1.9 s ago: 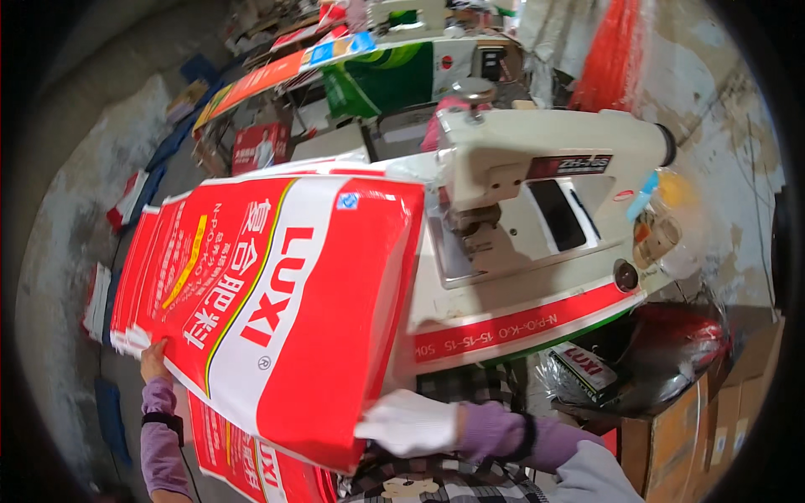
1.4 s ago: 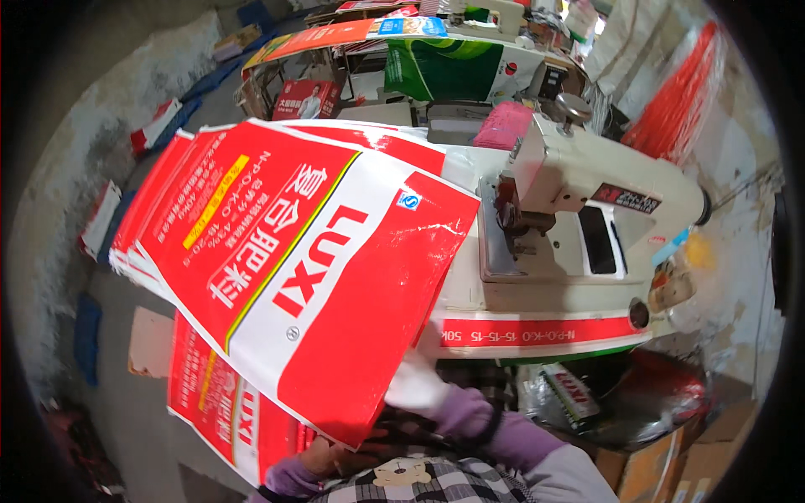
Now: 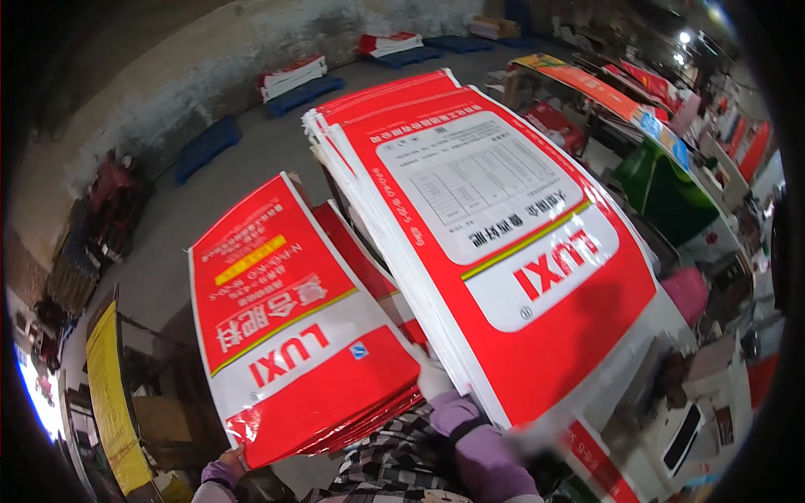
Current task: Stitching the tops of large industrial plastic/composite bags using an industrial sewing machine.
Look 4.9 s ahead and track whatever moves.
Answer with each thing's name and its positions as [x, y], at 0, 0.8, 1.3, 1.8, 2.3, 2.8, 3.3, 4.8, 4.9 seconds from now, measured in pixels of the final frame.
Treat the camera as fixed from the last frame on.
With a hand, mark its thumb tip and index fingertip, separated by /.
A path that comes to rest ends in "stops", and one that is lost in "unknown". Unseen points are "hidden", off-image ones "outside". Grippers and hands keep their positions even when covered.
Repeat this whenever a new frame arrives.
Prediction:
red and white LUXI fertilizer bag: [289, 321] [337, 324] [417, 373] stops
red and white LUXI fertilizer bag: [491, 233] [491, 233] [491, 233] [523, 234] [530, 240] [528, 245] [552, 260] [574, 306] [579, 304]
left hand: [240, 443]/[248, 441] [278, 436]/[280, 439] [284, 358]/[282, 357] [532, 413]/[535, 395] [539, 400]/[541, 390] [556, 371]/[554, 370] [553, 374]/[557, 375] [376, 409]/[394, 408] [377, 407]/[397, 406]
right hand: [423, 369]/[415, 349] [433, 396]/[436, 391] [410, 375]/[413, 367] [437, 456]/[435, 445] [584, 417]/[583, 410] [565, 390]/[555, 393] [546, 390]/[536, 379] [634, 379]/[649, 380] [639, 385]/[656, 388]

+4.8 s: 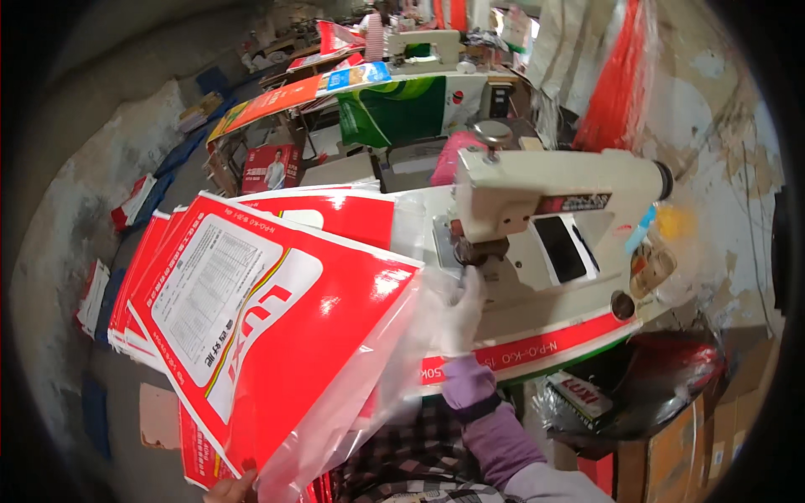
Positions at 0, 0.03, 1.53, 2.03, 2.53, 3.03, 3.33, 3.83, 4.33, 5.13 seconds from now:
red and white LUXI fertilizer bag: [258, 321] [258, 316] [292, 309] [297, 310] [308, 318] [305, 318] [310, 313] [307, 318] [337, 342] [353, 241]
left hand: [248, 481]/[252, 473] [247, 480]/[252, 471] [404, 257]/[414, 250] [427, 246]/[430, 244] [441, 259]/[446, 258] [441, 262]/[449, 261] [439, 263]/[446, 262] [443, 255]/[449, 257] [435, 258]/[442, 255] [406, 284]/[400, 273]
right hand: [424, 288]/[443, 272] [435, 286]/[456, 271] [494, 410]/[493, 397] [491, 425]/[488, 415] [500, 440]/[502, 427] [491, 415]/[494, 403] [491, 415]/[493, 402] [505, 424]/[508, 408] [500, 438]/[492, 427] [471, 322]/[467, 304]

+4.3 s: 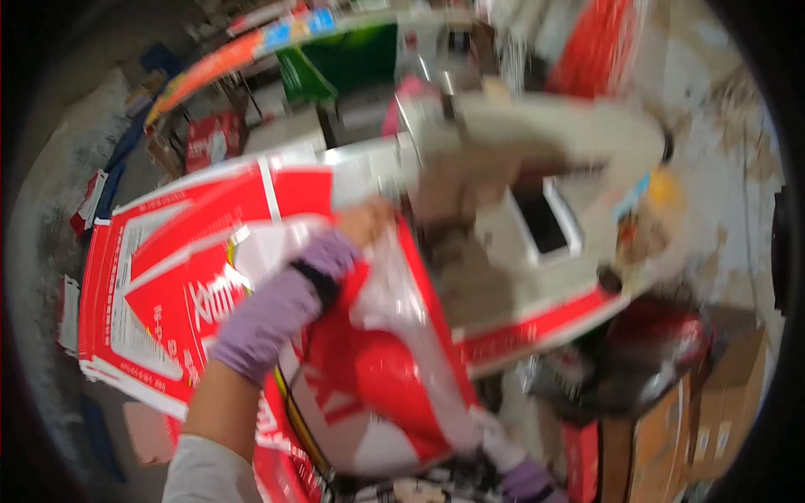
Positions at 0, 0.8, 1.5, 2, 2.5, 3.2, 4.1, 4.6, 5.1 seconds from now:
red and white LUXI fertilizer bag: [289, 333] [305, 222] [304, 315] [302, 340] [264, 310] [280, 328] [284, 311] [264, 185] [266, 307]
left hand: [387, 226]/[395, 221] [347, 279]/[339, 263] [453, 406]/[450, 399] [409, 474]/[405, 466] [401, 456]/[395, 444] [424, 444]/[423, 422] [437, 474]/[467, 453] [173, 89]/[174, 86] [347, 455]/[391, 399]
right hand: [479, 426]/[470, 413] [435, 308]/[429, 286] [421, 380]/[414, 350] [410, 376]/[436, 337] [394, 290]/[399, 281] [432, 376]/[423, 348] [398, 286]/[410, 258] [434, 346]/[433, 310] [386, 462]/[375, 438]

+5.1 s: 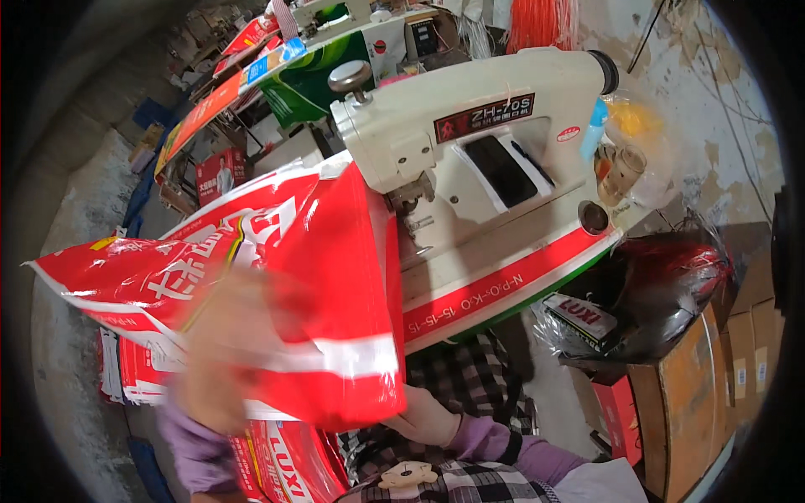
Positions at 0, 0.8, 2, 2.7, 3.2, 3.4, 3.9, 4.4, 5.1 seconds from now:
red and white LUXI fertilizer bag: [258, 289] [194, 298] [130, 360] [142, 351] [160, 359] [149, 388] [233, 483] [242, 456] [200, 479]
red and white LUXI fertilizer bag: [169, 377] [169, 377] [169, 377] [169, 377] [169, 377] [169, 377] [169, 377] [169, 377] [134, 354]
left hand: [291, 364]/[308, 304] [404, 297]/[396, 267] [202, 424]/[206, 418] [192, 424]/[199, 413] [290, 456]/[299, 450] [285, 478]/[287, 474] outside outside [351, 355]/[346, 352]
right hand: [378, 420]/[367, 397] [408, 411]/[424, 412] [319, 455]/[329, 444] [356, 455]/[347, 452] [332, 357]/[318, 341] [315, 291]/[303, 270] [318, 415]/[314, 415] [350, 404]/[349, 402] [369, 422]/[370, 419]

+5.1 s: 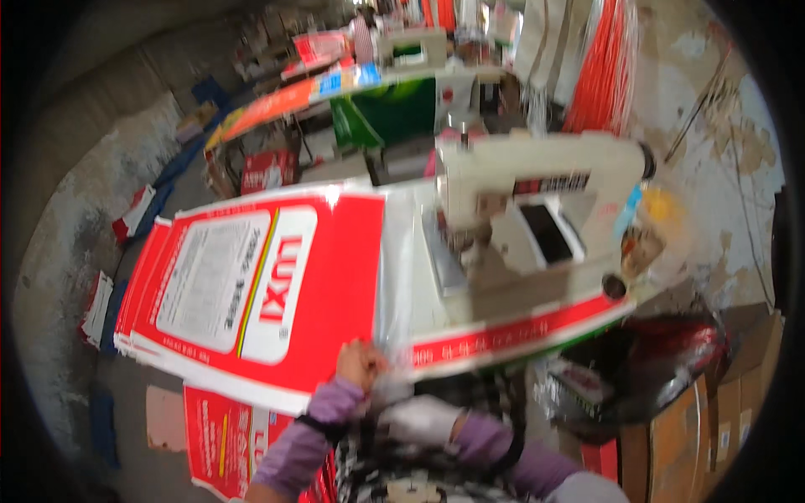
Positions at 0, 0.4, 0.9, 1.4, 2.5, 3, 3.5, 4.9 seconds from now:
red and white LUXI fertilizer bag: [252, 283] [255, 285] [255, 291] [259, 287] [258, 290] [258, 327] [264, 328] [287, 310]
left hand: [386, 370]/[382, 366] [381, 358]/[381, 352] [375, 358]/[377, 352] [358, 357]/[358, 352] [350, 370]/[338, 367] [263, 484]/[264, 468] [251, 477]/[246, 469] [345, 235]/[347, 230]
right hand: [391, 433]/[391, 431] [385, 349]/[385, 362] [393, 358]/[394, 354] [408, 374]/[413, 378] [350, 407]/[340, 398] [365, 307]/[369, 308] [420, 313]/[409, 302] [457, 380]/[448, 374]

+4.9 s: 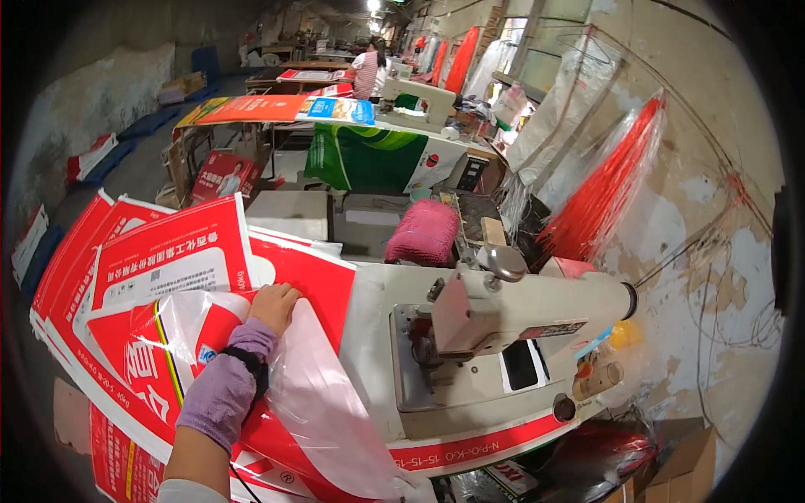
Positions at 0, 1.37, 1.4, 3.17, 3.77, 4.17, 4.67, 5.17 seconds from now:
red and white LUXI fertilizer bag: [208, 352] [196, 341] [199, 341] [276, 384] [321, 412] [330, 405] [299, 380] [310, 388]
left hand: [293, 303]/[297, 298] [296, 304]/[300, 297] [296, 304]/[301, 297] outside outside outside outside outside
right hand: [395, 480]/[385, 472] [396, 481]/[383, 476] [397, 481]/[384, 476] [360, 446]/[368, 427] outside/[362, 497] [385, 501]/[407, 466] [384, 402]/[386, 388] [387, 473]/[410, 436]

